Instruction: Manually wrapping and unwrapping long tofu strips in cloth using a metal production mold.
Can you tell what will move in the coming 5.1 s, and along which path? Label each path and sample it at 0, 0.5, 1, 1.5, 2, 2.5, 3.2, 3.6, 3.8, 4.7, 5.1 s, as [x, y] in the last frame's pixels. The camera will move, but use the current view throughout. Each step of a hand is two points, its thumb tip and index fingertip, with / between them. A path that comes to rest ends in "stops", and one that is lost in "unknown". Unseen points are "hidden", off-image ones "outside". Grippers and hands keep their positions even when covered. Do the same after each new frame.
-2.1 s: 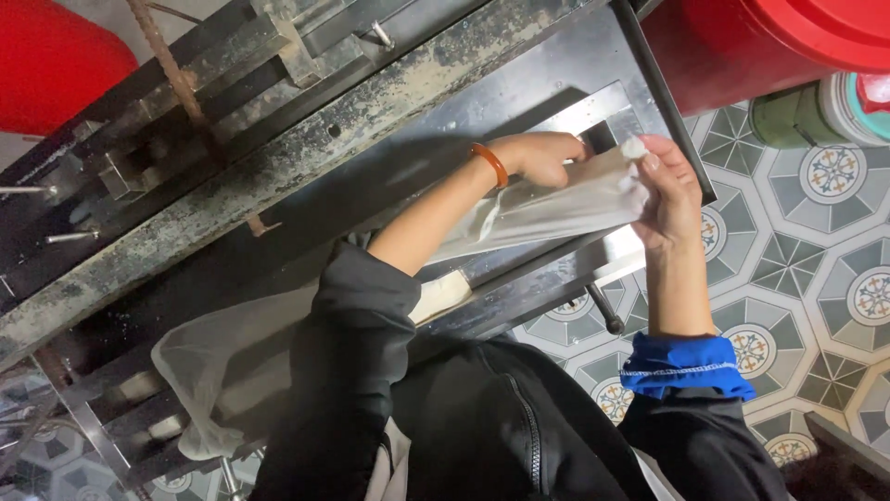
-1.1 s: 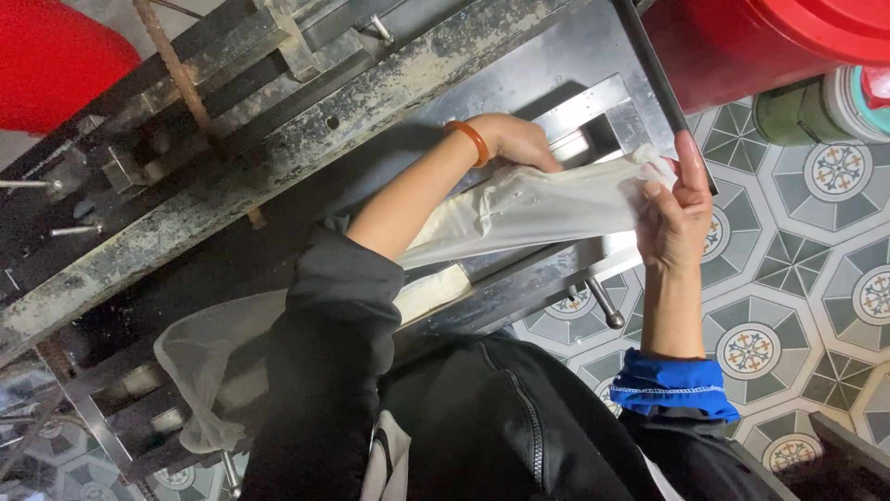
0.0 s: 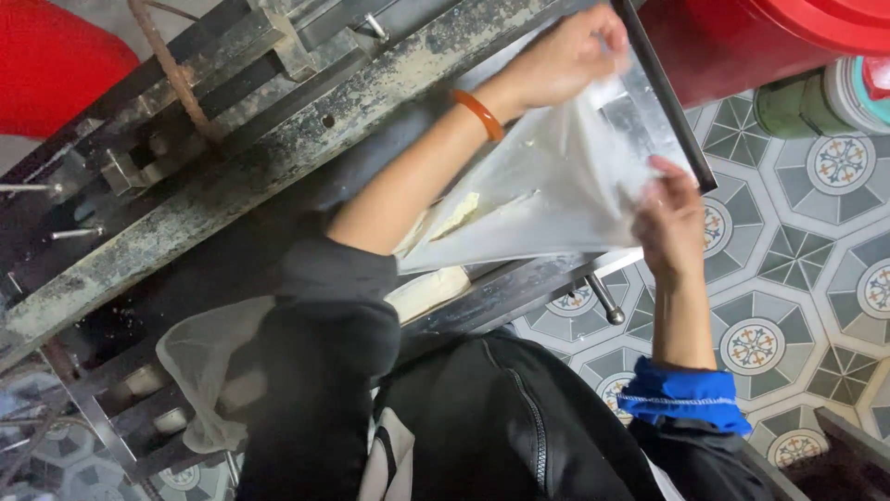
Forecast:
thin white wrapping cloth: [535, 195] [465, 213] [388, 261] [401, 262] [394, 252] [484, 198] [528, 183] [549, 187] [541, 181] [498, 190] [478, 200]
left hand: [609, 82]/[617, 61] [477, 158]/[462, 149] [433, 198]/[466, 180] [421, 211]/[414, 218] [403, 199]/[429, 179] [508, 98]/[503, 86] [598, 52]/[596, 42] [658, 128]/[609, 135] [652, 113]/[618, 113] [446, 235]/[452, 198] [444, 187]/[460, 188]
right hand: [638, 194]/[648, 169] [508, 240]/[514, 209] [459, 273]/[464, 214] [439, 270]/[437, 232] [422, 274]/[435, 226] [579, 193]/[585, 195] [679, 175]/[696, 167] [742, 110]/[787, 59] [729, 149]/[738, 149] [627, 105]/[642, 86] [633, 115]/[649, 95]

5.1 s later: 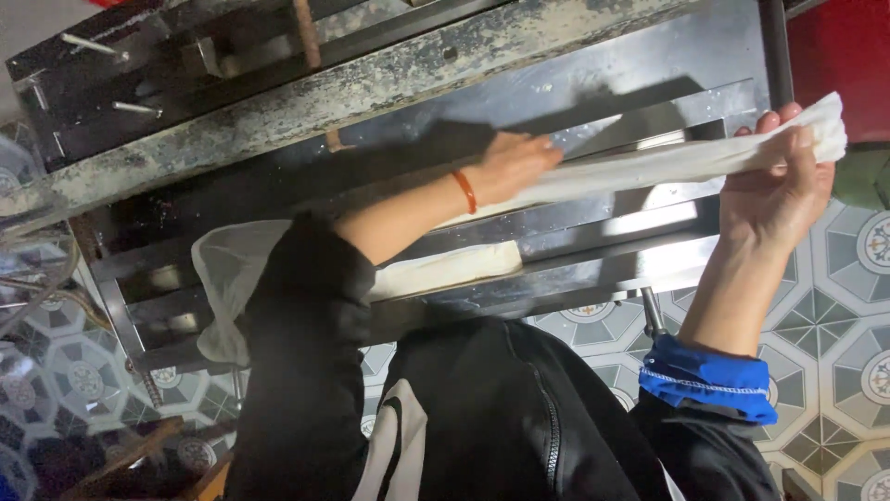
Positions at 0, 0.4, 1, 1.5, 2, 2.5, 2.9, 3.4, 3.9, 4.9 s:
thin white wrapping cloth: [570, 181] [564, 188] [368, 228] [412, 213] [336, 232] [294, 225] [256, 234] [210, 275] [199, 283] [268, 258]
left hand: [530, 159]/[547, 165] [716, 127]/[731, 123] [610, 181]/[623, 143] [361, 230]/[352, 230] [324, 239]/[327, 243] [236, 330]/[223, 336] [209, 336]/[188, 333] [157, 300]/[154, 296] [196, 289]/[175, 283] [129, 336]/[134, 323]
right hand: [794, 131]/[810, 115] [734, 122]/[811, 48] [524, 192]/[549, 171] [567, 181]/[559, 173] [460, 228]/[460, 196] [283, 276]/[290, 256] [245, 268]/[245, 262] [193, 263]/[187, 260] [156, 297]/[157, 293] [187, 297]/[179, 283]

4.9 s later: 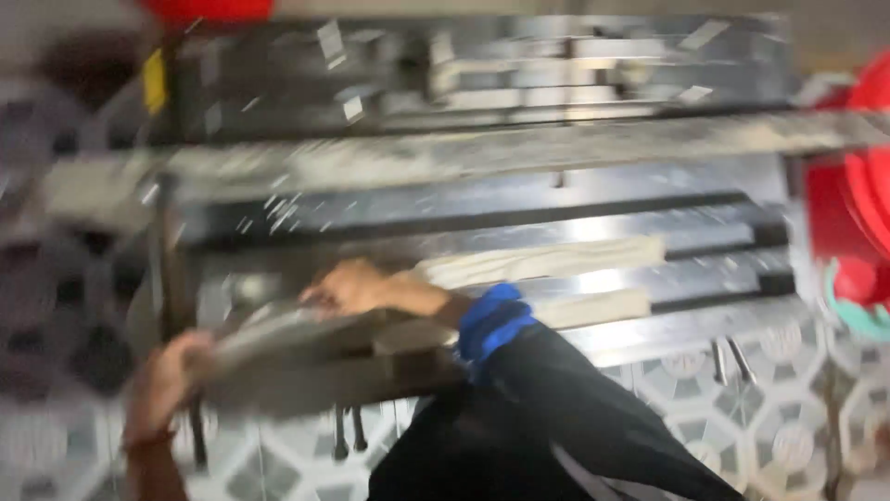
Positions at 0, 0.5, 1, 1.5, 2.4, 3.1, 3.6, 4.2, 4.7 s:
thin white wrapping cloth: [403, 285] [421, 277] [423, 294] [409, 300] [317, 324] [314, 321] [320, 318] [341, 306] [328, 312]
left hand: [217, 361]/[214, 346] [266, 295]/[243, 305] [282, 299]/[276, 302] [261, 318]/[254, 310] [163, 343]/[153, 345] [173, 367]/[153, 361] [207, 351]/[201, 356] [196, 346]/[175, 329] [268, 338]/[221, 310]
right hand: [317, 317]/[301, 301] [313, 312]/[313, 316] [327, 340]/[318, 333] [328, 324]/[308, 333] [322, 307]/[307, 312] [303, 307]/[291, 310] [295, 305]/[287, 303] [262, 294]/[255, 288] [211, 315]/[231, 324]

